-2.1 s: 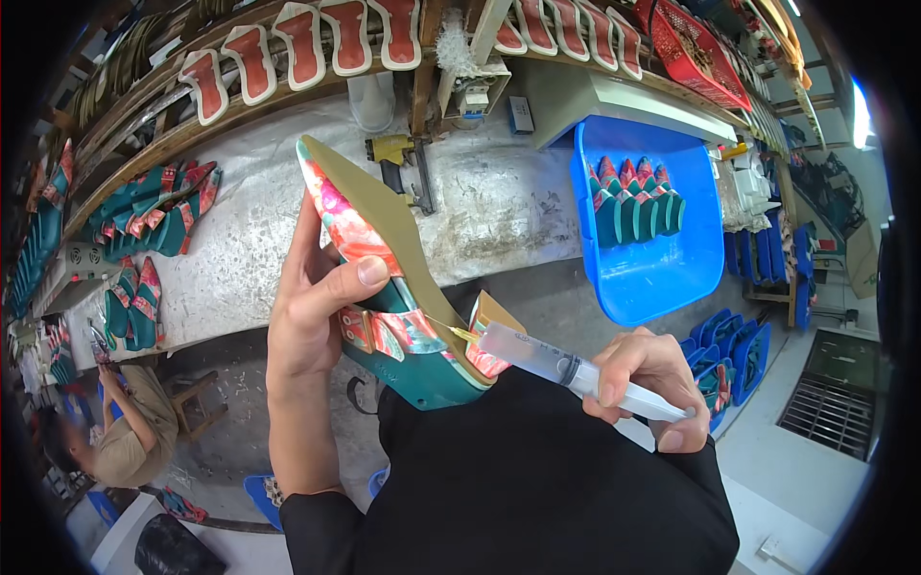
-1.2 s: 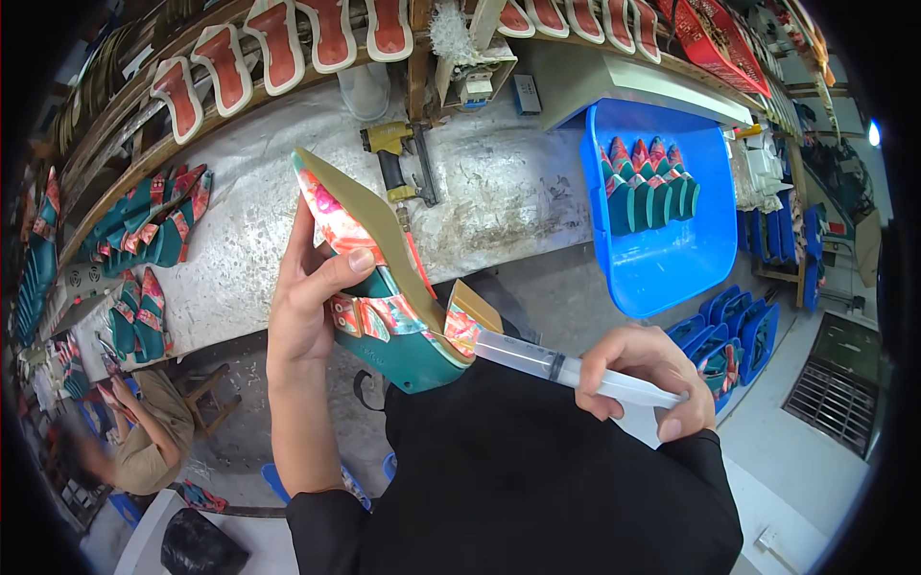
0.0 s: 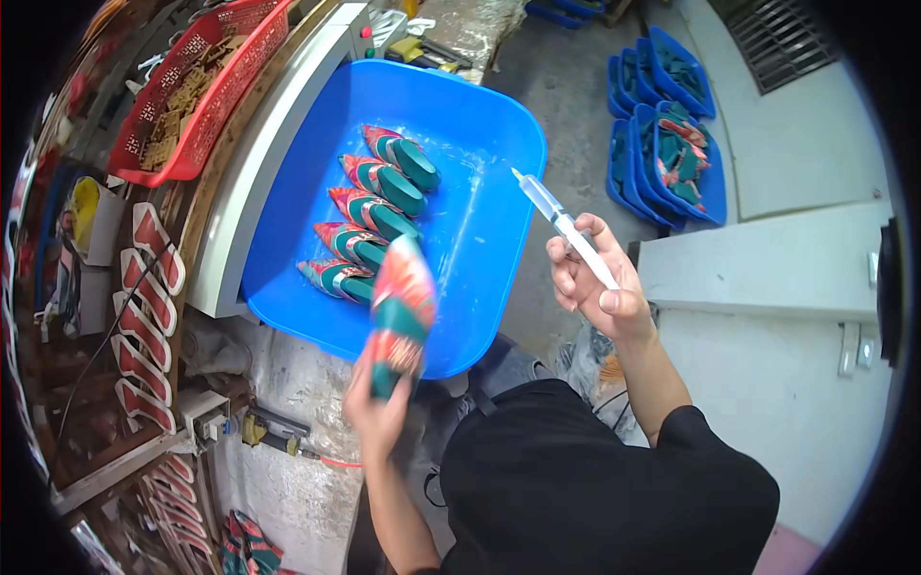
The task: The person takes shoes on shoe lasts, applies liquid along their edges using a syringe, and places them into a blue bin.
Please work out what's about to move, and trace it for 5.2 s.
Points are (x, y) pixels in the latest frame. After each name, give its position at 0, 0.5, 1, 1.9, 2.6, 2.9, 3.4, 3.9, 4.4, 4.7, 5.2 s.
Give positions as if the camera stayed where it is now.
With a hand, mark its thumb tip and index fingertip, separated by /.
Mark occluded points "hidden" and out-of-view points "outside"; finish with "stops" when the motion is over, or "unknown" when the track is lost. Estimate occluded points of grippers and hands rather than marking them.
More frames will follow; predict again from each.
clear plastic syringe: (566, 230) (566, 178) (353, 363) outside outside outside outside outside outside outside outside
floral shoe on green last: (400, 316) (438, 261) (424, 288) stops
floral shoe on green last: hidden hidden hidden outside outside (283, 543) outside outside outside outside outside
left hand: (405, 376)/(375, 338) (438, 296)/(428, 266) outside outside outside (320, 530)/(313, 502) outside outside outside outside outside
right hand: (611, 303)/(577, 219) (621, 245)/(575, 177) (447, 427)/(353, 345) outside outside outside outside outside outside outside outside

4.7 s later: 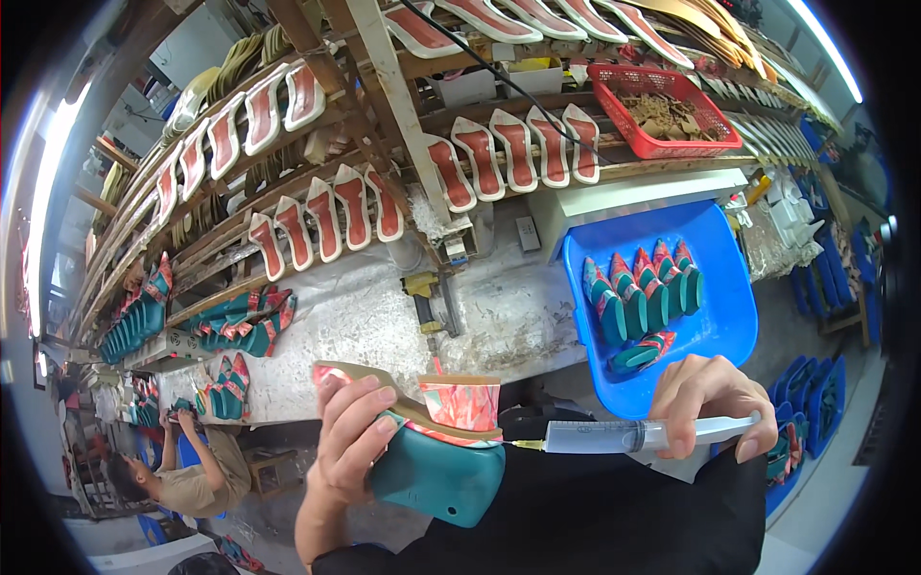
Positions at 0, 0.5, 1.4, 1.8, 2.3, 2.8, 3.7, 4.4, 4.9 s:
clear plastic syringe: (640, 436) (561, 451) (457, 433) (449, 446) (450, 458) (460, 469) (468, 472) (475, 477) (438, 355)
floral shoe on green last: (424, 443) (409, 429) (348, 402) (331, 406) (332, 408) (320, 404) (331, 394) (329, 391) (383, 378)
left hand: (403, 449)/(389, 421) (433, 435)/(406, 394) (359, 452)/(364, 366) (334, 453)/(347, 366) (333, 455)/(345, 372) (322, 453)/(328, 370) (301, 410)/(311, 364) (293, 399)/(298, 366) (350, 379)/(368, 357)
right hand: (748, 456)/(681, 450) (681, 495)/(600, 477) (540, 502)/(473, 456) (524, 517)/(459, 468) (516, 534)/(459, 483) (523, 543)/(468, 495) (523, 540)/(473, 497) (530, 539)/(480, 499) (420, 445)/(425, 368)

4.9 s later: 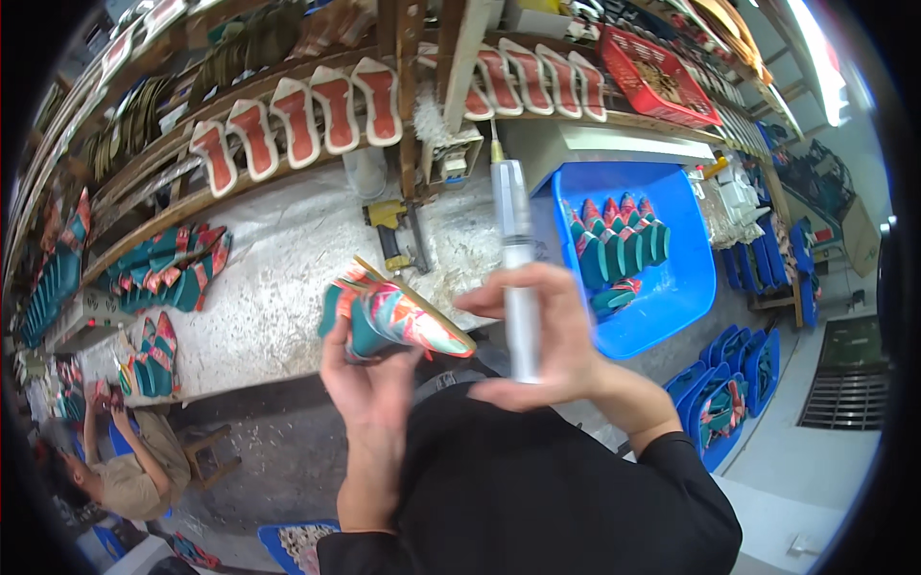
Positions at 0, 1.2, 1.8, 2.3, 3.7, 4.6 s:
clear plastic syringe: (517, 259) (558, 365) (548, 364) (552, 366) (535, 385) (540, 384)
floral shoe on green last: (386, 313) (413, 310) (402, 315) (397, 311) (381, 337) (378, 332)
left hand: (341, 318)/(362, 287) (451, 371)/(362, 239) (443, 371)/(352, 245) (446, 371)/(349, 245) (383, 338)/(340, 246) (369, 318)/(332, 242)
right hand: (477, 392)/(510, 275) (612, 458)/(573, 412) (606, 459)/(566, 408) (627, 466)/(574, 403) (626, 459)/(558, 412) (638, 442)/(566, 404)

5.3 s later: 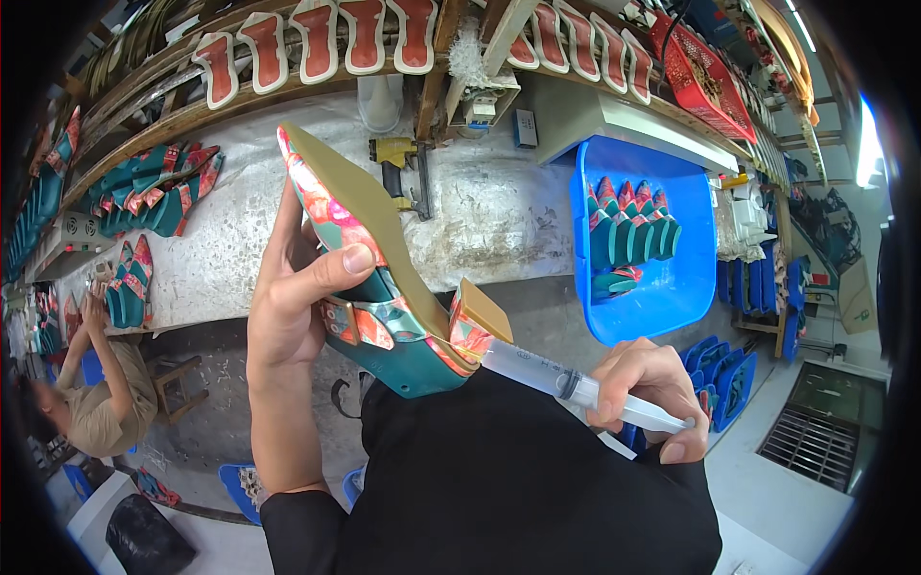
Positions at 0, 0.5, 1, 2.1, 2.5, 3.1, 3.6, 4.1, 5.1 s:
clear plastic syringe: (576, 387) (705, 262) (527, 165) (610, 232) (724, 296) (745, 326) (738, 307) (741, 292) (401, 211)
floral shoe on green last: (377, 280) (403, 265) (432, 247) (357, 237) (383, 241) (678, 272) (665, 269) (657, 274) (657, 274)
left hand: (369, 253)/(329, 163) (444, 316)/(362, 158) (476, 338)/(399, 151) (375, 240)/(336, 208) (388, 272)/(356, 229) (677, 290)/(677, 260) (656, 287)/(662, 262) (613, 293)/(622, 272) (138, 306)/(154, 304)
right hand: (669, 460)/(607, 410) (739, 450)/(737, 321) (490, 359)/(518, 208) (581, 316)/(604, 237) (694, 334)/(723, 299) (739, 349)/(742, 327) (729, 335)/(738, 309) (737, 323)/(737, 294) (413, 318)/(435, 203)

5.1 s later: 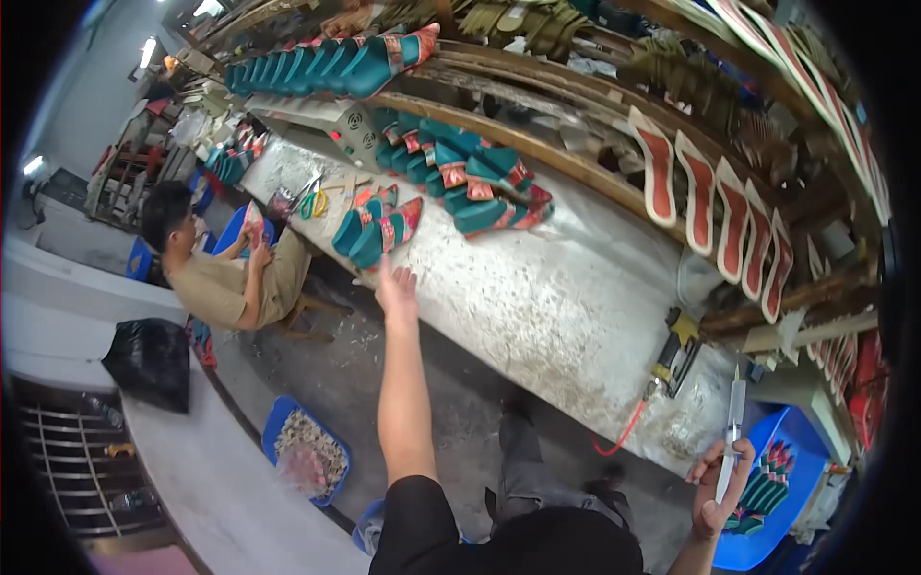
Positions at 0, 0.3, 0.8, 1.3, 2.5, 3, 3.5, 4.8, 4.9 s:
clear plastic syringe: (732, 434) (701, 421) (770, 404) hidden hidden hidden hidden (760, 574) (757, 573)
floral shoe on green last: (386, 234) (402, 221) (413, 305) (708, 449) (808, 536) (764, 554) (716, 560) (721, 513) (720, 512)
left hand: (383, 255)/(391, 263) (382, 214)/(387, 210) (378, 308)/(408, 289) (682, 502)/(704, 433) unknown
right hand: (711, 506)/(739, 435) (677, 458)/(716, 398) (749, 498)/(769, 406) unknown

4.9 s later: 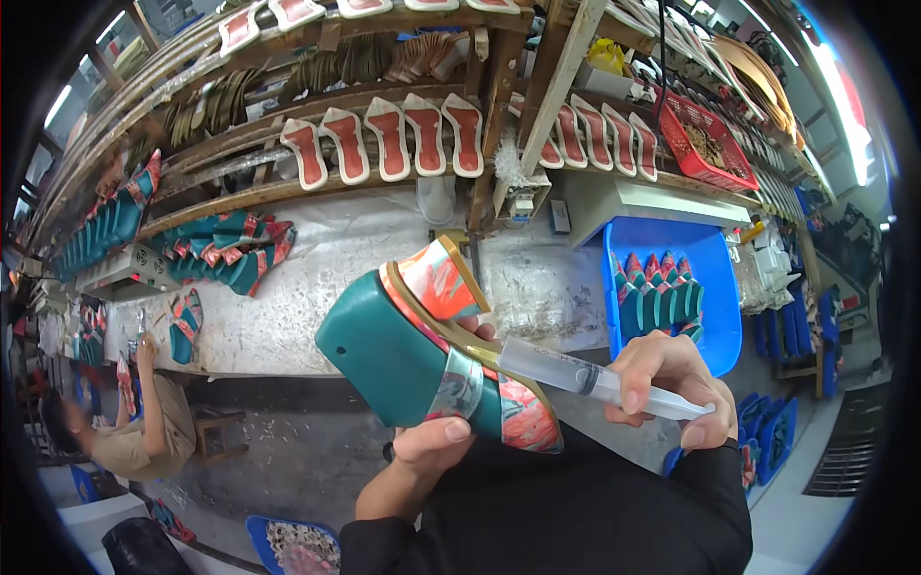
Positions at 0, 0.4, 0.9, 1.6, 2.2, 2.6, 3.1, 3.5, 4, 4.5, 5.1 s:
clear plastic syringe: (594, 381) (592, 388) (594, 404) (604, 404) (603, 418) (599, 410) (605, 415) (610, 414) (582, 295) (604, 249) (629, 358)
floral shoe on green last: (432, 352) (426, 355) (416, 355) (398, 350) (375, 338) (377, 333) (373, 327) (372, 326) (438, 325) (531, 319) (500, 336)
left hand: (461, 426)/(443, 312) (445, 420)/(439, 304) (420, 419)/(429, 305) (410, 422)/(407, 305) (377, 397)/(363, 295) (355, 365)/(350, 291) (333, 341)/(338, 295) (329, 337)/(332, 300) (398, 324)/(419, 299) (542, 416)/(531, 357) (516, 390)/(466, 271)
right hand: (693, 445)/(630, 404) (682, 454)/(621, 409) (687, 467)/(625, 427) (699, 460)/(632, 425) (687, 476)/(627, 439) (681, 472)/(622, 432) (683, 471)/(627, 433) (687, 468)/(632, 431) (529, 411)/(571, 315) (541, 312)/(588, 248) (653, 459)/(640, 400)

